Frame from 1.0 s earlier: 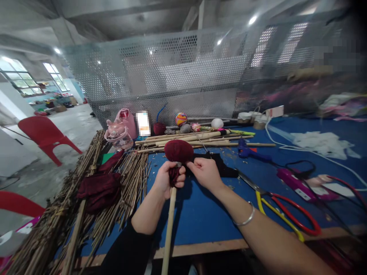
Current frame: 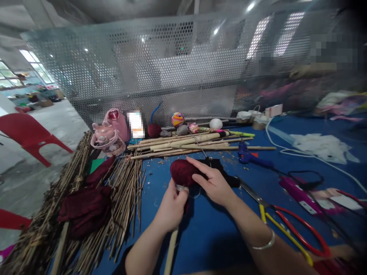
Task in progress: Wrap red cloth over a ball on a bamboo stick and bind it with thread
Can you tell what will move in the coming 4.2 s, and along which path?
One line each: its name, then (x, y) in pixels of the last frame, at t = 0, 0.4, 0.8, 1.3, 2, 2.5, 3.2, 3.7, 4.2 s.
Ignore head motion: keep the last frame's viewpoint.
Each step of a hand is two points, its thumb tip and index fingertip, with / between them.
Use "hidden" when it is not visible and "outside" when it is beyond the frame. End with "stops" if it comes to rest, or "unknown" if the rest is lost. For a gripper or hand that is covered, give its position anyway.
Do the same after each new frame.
thin grey binding thread: (183, 189) (182, 187) (182, 189) (182, 190) (180, 189) (179, 189) (180, 189) (175, 186) (178, 184)
left hand: (190, 188)/(188, 184) (189, 185)/(186, 180) (192, 190)/(186, 178) (193, 191)/(184, 174) (189, 190)/(181, 173) (188, 190)/(181, 173) (188, 191)/(182, 174) (184, 188)/(168, 170) (183, 187)/(178, 174)
right hand: (195, 174)/(188, 159) (192, 174)/(192, 157) (200, 183)/(187, 160) (195, 186)/(187, 160) (185, 185)/(186, 159) (187, 185)/(185, 160) (192, 190)/(184, 160) (179, 186)/(184, 191) (194, 174)/(195, 184)

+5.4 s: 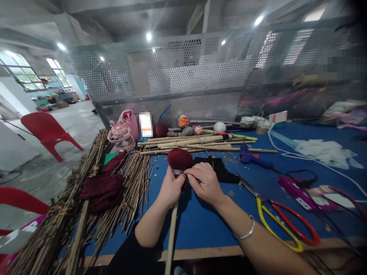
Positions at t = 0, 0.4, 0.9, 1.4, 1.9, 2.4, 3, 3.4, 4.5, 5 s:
bamboo stick with red cloth-covered ball: (179, 160) (180, 161) (181, 162) (185, 163) (177, 159) (179, 157) (201, 169) (212, 203) (190, 190) (184, 185)
thin grey binding thread: (179, 173) (180, 172) (180, 173) (182, 175) (181, 172) (186, 168) (199, 185) (198, 216) (188, 208) (186, 201)
left hand: (185, 174)/(182, 166) (186, 174)/(182, 166) (187, 174)/(182, 163) (191, 176)/(184, 162) (185, 172)/(180, 164) (188, 170)/(182, 163) (198, 182)/(199, 172) (211, 222)/(200, 194) (192, 210)/(184, 206) (180, 198)/(187, 205)
right hand: (189, 174)/(183, 174) (189, 172)/(186, 170) (192, 168)/(199, 149) (188, 173)/(190, 151) (187, 173)/(190, 178) (193, 164)/(208, 173) (193, 170)/(191, 178) (195, 193)/(198, 184) (197, 204)/(213, 221) (193, 200)/(196, 205)

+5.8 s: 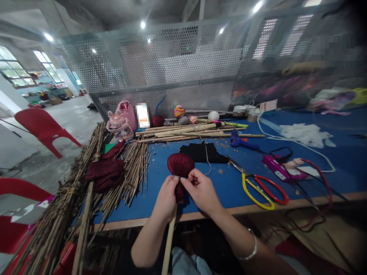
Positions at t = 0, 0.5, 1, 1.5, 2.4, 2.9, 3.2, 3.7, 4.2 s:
bamboo stick with red cloth-covered ball: (180, 166) (180, 167) (179, 165) (181, 167) (187, 170) (186, 170) (186, 169) (188, 172) (188, 172)
thin grey binding thread: (179, 178) (177, 181) (180, 180) (181, 181) (186, 183) (185, 182) stops
left hand: (177, 176)/(177, 183) (178, 180)/(178, 187) (176, 179)/(178, 186) (178, 179)/(179, 187) (184, 179)/(185, 186) (182, 179)/(184, 187) (182, 179)/(185, 186) (182, 182)/(189, 188) (184, 183)/(187, 189)
right hand: (182, 179)/(189, 185) (183, 181)/(192, 186) (187, 182)/(190, 185) (187, 182)/(187, 185) (192, 184)/(197, 183) (187, 184)/(198, 180) (186, 182)/(195, 178) (187, 184)/(193, 178) (186, 184)/(189, 174)

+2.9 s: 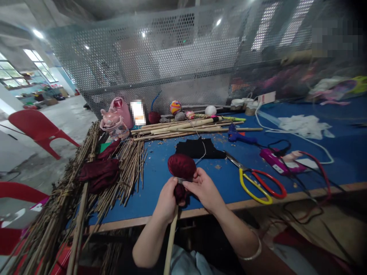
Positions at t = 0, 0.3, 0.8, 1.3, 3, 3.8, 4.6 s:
left hand: (177, 177)/(180, 185) (178, 177)/(181, 184) (177, 180)/(185, 185) (180, 181)/(182, 187) (178, 182)/(181, 187) (181, 182)/(182, 187) (181, 184)/(185, 190)
right hand: (182, 182)/(194, 177) (182, 180)/(191, 175) (182, 182)/(189, 175) (181, 182)/(185, 171) (189, 185)/(191, 188) (187, 187)/(184, 184) (191, 186)/(187, 187)

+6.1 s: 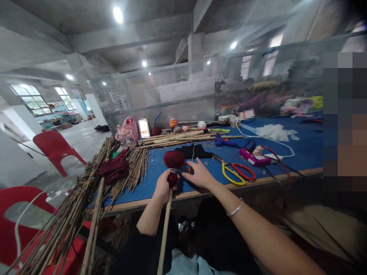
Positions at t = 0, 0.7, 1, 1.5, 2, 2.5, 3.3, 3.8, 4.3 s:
bamboo stick with red cloth-covered ball: (174, 160) (194, 174) (192, 179) (176, 163) (201, 184) (172, 163) (206, 193) (175, 168) (176, 159)
thin grey binding thread: (178, 172) (190, 188) (186, 183) (178, 174) (185, 176) (178, 173) (191, 190) (179, 178) (179, 171)
left hand: (171, 169)/(176, 173) (188, 183)/(192, 190) (188, 180)/(188, 188) (172, 173)/(175, 179) (193, 191)/(193, 200) (170, 173)/(174, 182) (200, 198)/(200, 209) (173, 176)/(177, 184) (174, 168)/(175, 174)
right hand: (184, 173)/(185, 169) (185, 173)/(191, 170) (179, 172)/(184, 172) (181, 173)/(190, 181) (182, 172)/(186, 172) (183, 173)/(189, 178) (186, 184)/(190, 181) (183, 176)/(185, 179) (183, 173)/(181, 175)

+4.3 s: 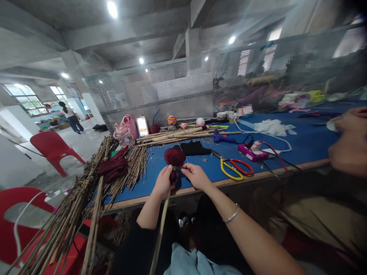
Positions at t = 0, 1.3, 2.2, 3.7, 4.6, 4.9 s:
right hand: (182, 170)/(180, 172) (183, 170)/(182, 172) (185, 166)/(187, 161) (177, 168)/(173, 167) (183, 169)/(180, 161) (187, 169)/(196, 176)

